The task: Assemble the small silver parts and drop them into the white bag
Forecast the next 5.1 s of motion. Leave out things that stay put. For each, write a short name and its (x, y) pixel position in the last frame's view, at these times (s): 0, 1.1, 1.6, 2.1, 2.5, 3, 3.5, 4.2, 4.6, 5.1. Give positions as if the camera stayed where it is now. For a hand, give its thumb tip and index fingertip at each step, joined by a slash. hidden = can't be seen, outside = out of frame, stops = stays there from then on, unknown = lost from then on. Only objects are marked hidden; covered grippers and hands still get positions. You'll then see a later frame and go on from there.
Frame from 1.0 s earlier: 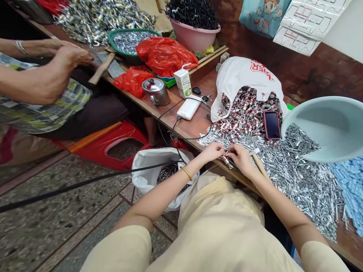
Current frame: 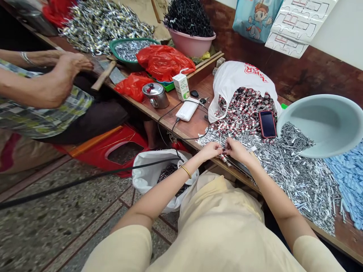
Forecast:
small wooden-handled hammer: (256, 159) (254, 163) (252, 170) (254, 166) (254, 167) (268, 168) stops
red and silver keychain clasp: (225, 158) (226, 158) (225, 158) (225, 157) (225, 158) (227, 157) (229, 153) (229, 154) (231, 155) (234, 157)
left hand: (223, 152)/(220, 154) (222, 152)/(222, 154) (222, 152)/(222, 154) (221, 152)/(222, 154) (220, 153)/(222, 156) (224, 151)/(228, 152) (224, 154)/(230, 150) (229, 156)/(230, 151) (230, 155)/(233, 154) (232, 156)/(234, 157)
right hand: (227, 152)/(225, 148) (251, 167)/(243, 156) (248, 171)/(240, 159) (248, 168)/(241, 156) (248, 168)/(241, 157) (263, 167)/(259, 159) (277, 159)/(276, 161) (235, 156)/(229, 157) (236, 156)/(229, 157) (239, 158)/(235, 156)

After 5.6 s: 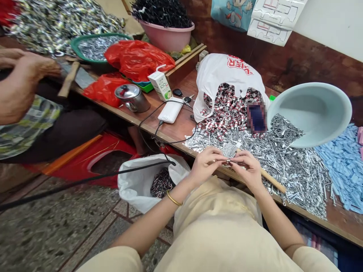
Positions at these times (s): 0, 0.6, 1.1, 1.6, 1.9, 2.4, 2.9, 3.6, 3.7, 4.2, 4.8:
small wooden-handled hammer: (263, 172) (263, 172) (263, 172) (263, 172) (263, 172) (263, 172) (263, 172) (254, 164) (248, 171) stops
red and silver keychain clasp: (227, 160) (212, 158) (213, 159) stops
small silver lever piece: hidden (266, 147) (264, 149) (216, 151) (213, 152) (212, 150) (214, 150) hidden hidden hidden hidden
left hand: (226, 162)/(228, 162) (212, 152)/(208, 152) (211, 153)/(209, 154) (211, 152)/(212, 154) (213, 152)/(212, 155) (212, 152)/(211, 155) (211, 153)/(212, 155) (212, 152)/(212, 155) (211, 153)/(212, 156) (211, 152)/(212, 155) (212, 153)/(215, 153)
right hand: (231, 164)/(229, 163) (270, 149)/(265, 150) (265, 151)/(262, 149) (221, 153)/(216, 156) (220, 150)/(214, 154) (219, 151)/(210, 150) (218, 151)/(212, 147) (249, 162)/(245, 157) (243, 166)/(237, 157) (239, 169)/(231, 157) (240, 168)/(232, 156)

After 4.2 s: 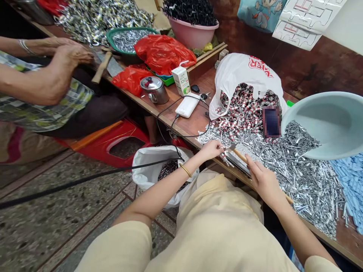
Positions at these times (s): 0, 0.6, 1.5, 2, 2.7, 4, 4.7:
small wooden-handled hammer: (258, 170) (259, 171) (268, 179) stops
red and silver keychain clasp: hidden hidden hidden hidden (229, 126) (229, 150) (236, 154)
right hand: (248, 170)/(241, 157) (250, 170)/(243, 157) (263, 176)/(256, 165) (285, 165)/(284, 167) (289, 164)/(288, 165) (235, 150)/(230, 152) (239, 154)/(236, 153)

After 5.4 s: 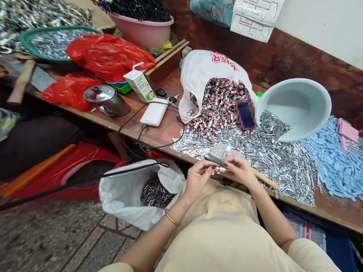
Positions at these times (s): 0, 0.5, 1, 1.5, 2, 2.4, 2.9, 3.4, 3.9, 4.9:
small wooden-handled hammer: (254, 171) (254, 171) (254, 171) (254, 171) hidden hidden hidden hidden hidden (236, 172)
red and silver keychain clasp: (218, 169) (202, 162) (201, 162) (203, 162) (205, 162) stops
small silver lever piece: hidden (257, 152) (254, 149) (223, 154) (207, 151) (205, 157) (201, 155) (201, 154) (203, 152) hidden
left hand: (214, 168)/(214, 167) (201, 159)/(199, 158) (200, 158)/(199, 158) (199, 156)/(198, 160) (199, 156)/(200, 160) (200, 156)/(200, 160) (203, 155)/(199, 161) (200, 156)/(198, 161) (201, 157)/(200, 160) (202, 157)/(202, 160)
right hand: (231, 161)/(229, 162) (258, 151)/(256, 152) (254, 149)/(253, 147) (223, 155)/(225, 153) (208, 152)/(208, 153) (211, 156)/(206, 160) (210, 154)/(204, 158) (210, 155)/(202, 155) (209, 151)/(202, 149) (225, 165)/(218, 156)

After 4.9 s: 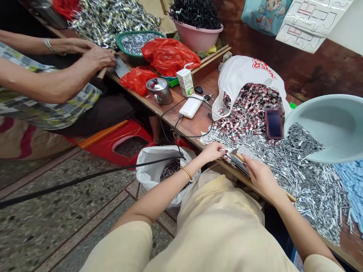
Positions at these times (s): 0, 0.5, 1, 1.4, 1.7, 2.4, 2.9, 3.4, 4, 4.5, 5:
small wooden-handled hammer: (261, 173) (260, 176) (261, 176) (269, 176) (274, 179) (272, 176) stops
red and silver keychain clasp: (227, 157) (227, 158) (229, 158) (228, 159) (228, 159) (235, 155) (235, 155) (237, 152) (241, 158) (241, 163) (231, 156)
left hand: (224, 152)/(223, 155) (223, 152)/(223, 156) (225, 154)/(227, 154) (223, 153)/(226, 153) (222, 152)/(224, 155) (232, 155)/(234, 154) (234, 156)/(234, 155) (232, 152)/(235, 152) (236, 160)/(242, 160) (237, 164)/(243, 165) (231, 152)/(227, 154)
right hand: (247, 165)/(240, 155) (244, 166)/(237, 154) (247, 165)/(240, 153) (250, 165)/(244, 153) (259, 169)/(253, 158) (283, 159)/(280, 161) (239, 153)/(234, 155) (238, 154)/(236, 150) (247, 161)/(241, 157) (245, 166)/(241, 163) (280, 158)/(278, 160)

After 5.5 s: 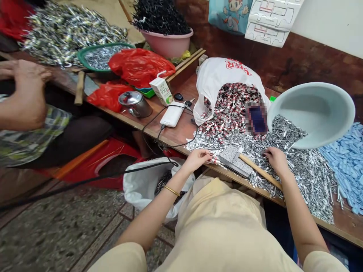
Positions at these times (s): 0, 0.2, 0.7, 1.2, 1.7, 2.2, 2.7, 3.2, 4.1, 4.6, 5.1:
small wooden-handled hammer: (260, 171) (260, 171) (260, 171) (260, 171) (260, 171) (260, 171) (260, 171) (260, 171) (261, 172) (251, 173) (252, 174)
small silver lever piece: (264, 154) (265, 153) (254, 155) (221, 157) (215, 156) (213, 156) (214, 155) (213, 156) hidden hidden hidden
right hand: (265, 154)/(263, 154) (266, 154)/(265, 155) (253, 156)/(254, 156) (224, 157)/(224, 160) (218, 159)/(217, 161) (215, 160)/(213, 161) (216, 161)/(213, 161) (216, 162)/(215, 163) (257, 169)/(255, 166) (242, 168)/(232, 158) (241, 169)/(231, 158)

